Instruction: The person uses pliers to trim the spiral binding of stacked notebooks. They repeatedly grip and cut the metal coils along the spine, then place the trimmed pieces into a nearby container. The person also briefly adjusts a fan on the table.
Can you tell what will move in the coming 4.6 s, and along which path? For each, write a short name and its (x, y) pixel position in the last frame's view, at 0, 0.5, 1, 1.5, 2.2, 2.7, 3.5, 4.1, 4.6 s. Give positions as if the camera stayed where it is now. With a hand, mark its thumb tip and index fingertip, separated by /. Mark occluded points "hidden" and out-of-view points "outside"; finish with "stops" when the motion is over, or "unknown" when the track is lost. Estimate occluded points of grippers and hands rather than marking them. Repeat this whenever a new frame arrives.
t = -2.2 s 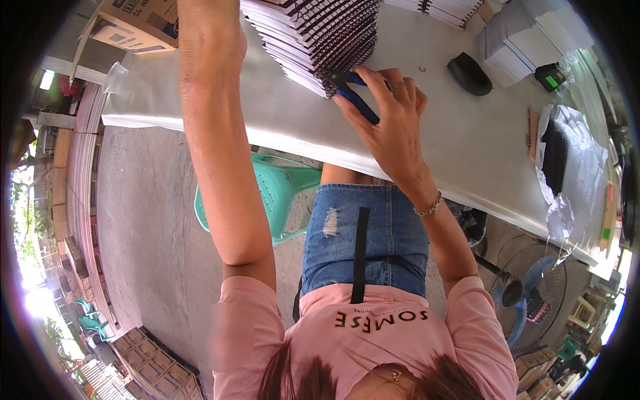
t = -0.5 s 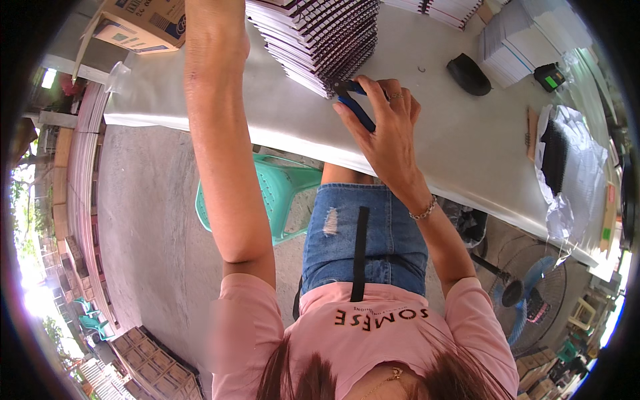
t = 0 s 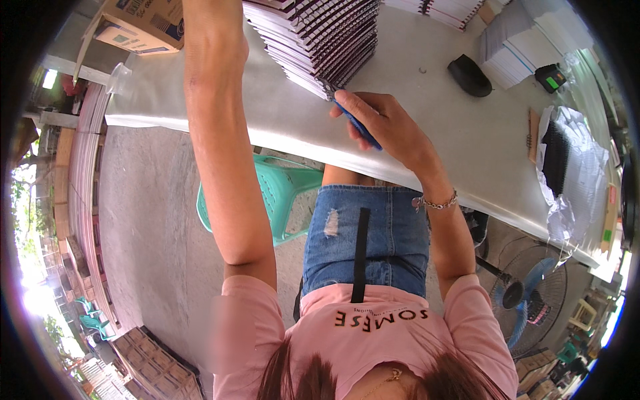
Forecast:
blue-handled cutting pliers: (352, 119) (350, 98) (356, 122) (355, 99) (357, 100) (352, 109) (342, 106) stops
right hand: (332, 116)/(338, 114) (338, 115)/(358, 83) (335, 113)/(344, 109) (343, 116)/(364, 86) (347, 116)/(366, 86) (340, 122)/(362, 93) (328, 126)/(349, 93) (332, 122)/(351, 114) (330, 124)/(355, 94)

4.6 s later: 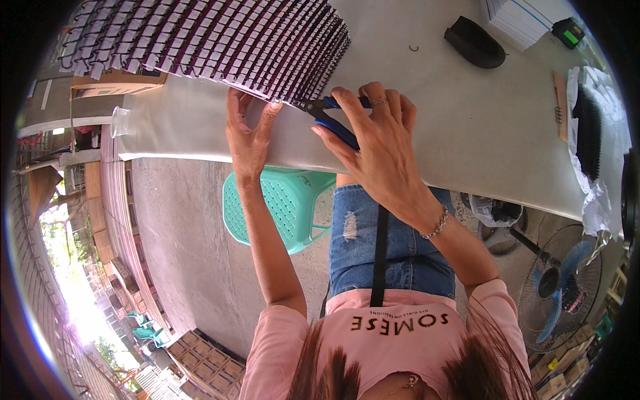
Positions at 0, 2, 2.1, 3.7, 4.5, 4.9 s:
blue-handled cutting pliers: (329, 115) (339, 110) (339, 109) (341, 107) (349, 108) (350, 105)
right hand: (317, 136)/(336, 97) (321, 132)/(346, 115) (323, 130)/(347, 107) (320, 122)/(349, 119) (335, 133)/(355, 107) (334, 126)/(350, 104)

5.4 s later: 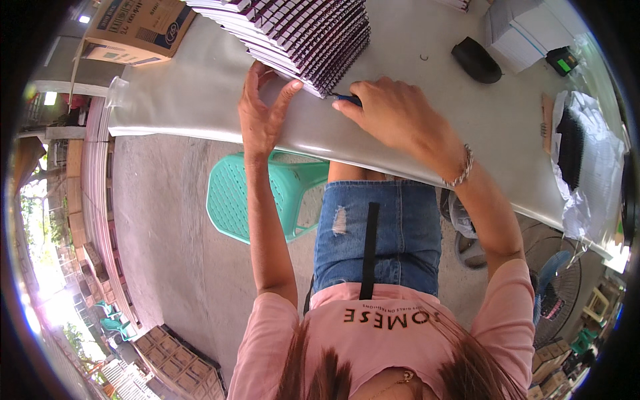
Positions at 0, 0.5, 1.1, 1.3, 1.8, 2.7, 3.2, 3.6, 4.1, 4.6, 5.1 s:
blue-handled cutting pliers: (350, 99) (350, 103) (348, 92) (375, 86) (450, 85) (450, 85) (450, 85) (450, 85) (440, 90) (492, 65) outside
stack of purple spiral notebooks: (303, 35) (303, 35) (303, 35) (303, 35) outside outside (319, 2) (311, 5) (332, 5) outside outside
left hand: (304, 81)/(268, 59) (304, 80)/(270, 58) (305, 81)/(272, 61) (304, 79)/(272, 59) (334, 106)/(258, 72) (321, 102)/(265, 64) (298, 74)/(281, 52) (292, 47)/(290, 33) (304, 45)/(309, 35) outside outside
right hand: (340, 110)/(361, 99) (346, 113)/(360, 89) (337, 104)/(363, 100) (365, 88)/(391, 84) (349, 13)/(343, 14) (351, 5)/(345, 9) (401, 56)/(397, 65) (359, 120)/(369, 92) (436, 112)/(458, 81) (501, 61)/(481, 68) (424, 11)/outside

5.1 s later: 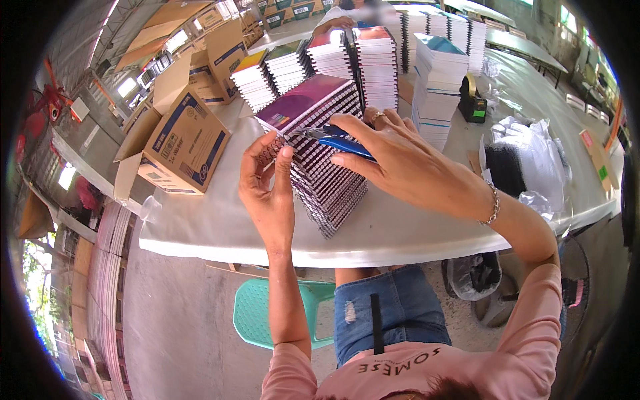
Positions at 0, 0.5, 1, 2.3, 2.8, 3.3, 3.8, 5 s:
blue-handled cutting pliers: (338, 139) (330, 136) (329, 135) (331, 134) (337, 141) (337, 144) (336, 149) (346, 158)
black spiral coil offcuts: (268, 152) (266, 153) (267, 153) (271, 155) (270, 159) (279, 162) (286, 168) (284, 176)
left hand: (287, 147)/(276, 134) (284, 147)/(278, 136) (282, 147)/(278, 137) (283, 147)/(282, 138) (272, 149)/(270, 136) (287, 150)/(286, 148) (295, 155)/(290, 151) (291, 164)/(289, 154)
right hand: (341, 166)/(343, 121) (331, 153)/(331, 113) (335, 150)/(335, 111) (325, 149)/(345, 125) (333, 160)/(347, 122) (330, 160)/(352, 140) (334, 166)/(342, 134) (344, 176)/(357, 149)

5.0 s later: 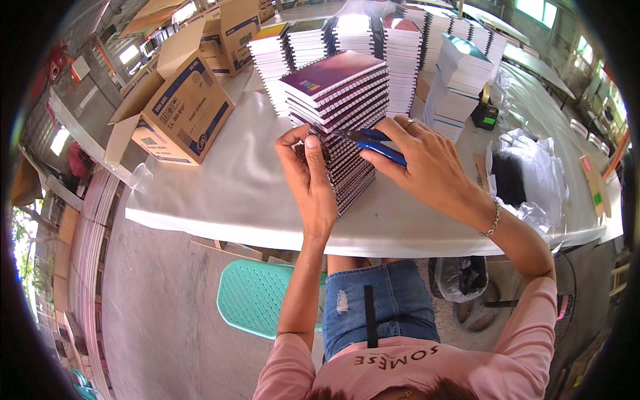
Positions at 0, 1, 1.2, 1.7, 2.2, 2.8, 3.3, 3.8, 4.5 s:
blue-handled cutting pliers: (367, 141) (366, 149) (362, 153) (367, 155) (363, 155) (361, 156) (372, 160) (362, 164) (359, 166)
black spiral coil offcuts: (300, 150) (299, 153) (308, 158) (304, 162) (303, 165) (305, 168) (305, 168) (305, 166) (314, 173)
left hand: (311, 138)/(307, 128) (305, 147)/(304, 134) (320, 152)/(311, 141) (313, 152)/(312, 145) (312, 155)/(314, 150) (319, 156)/(312, 153) (318, 154)/(309, 154) (316, 157)/(312, 151) (329, 167)/(314, 155)
right hand: (366, 158)/(381, 133) (365, 167)/(381, 132) (360, 168)/(375, 135) (364, 170)/(380, 142) (361, 172)/(374, 139) (361, 171)/(373, 144) (367, 175)/(381, 151) (359, 177)/(374, 156) (358, 181)/(370, 157)

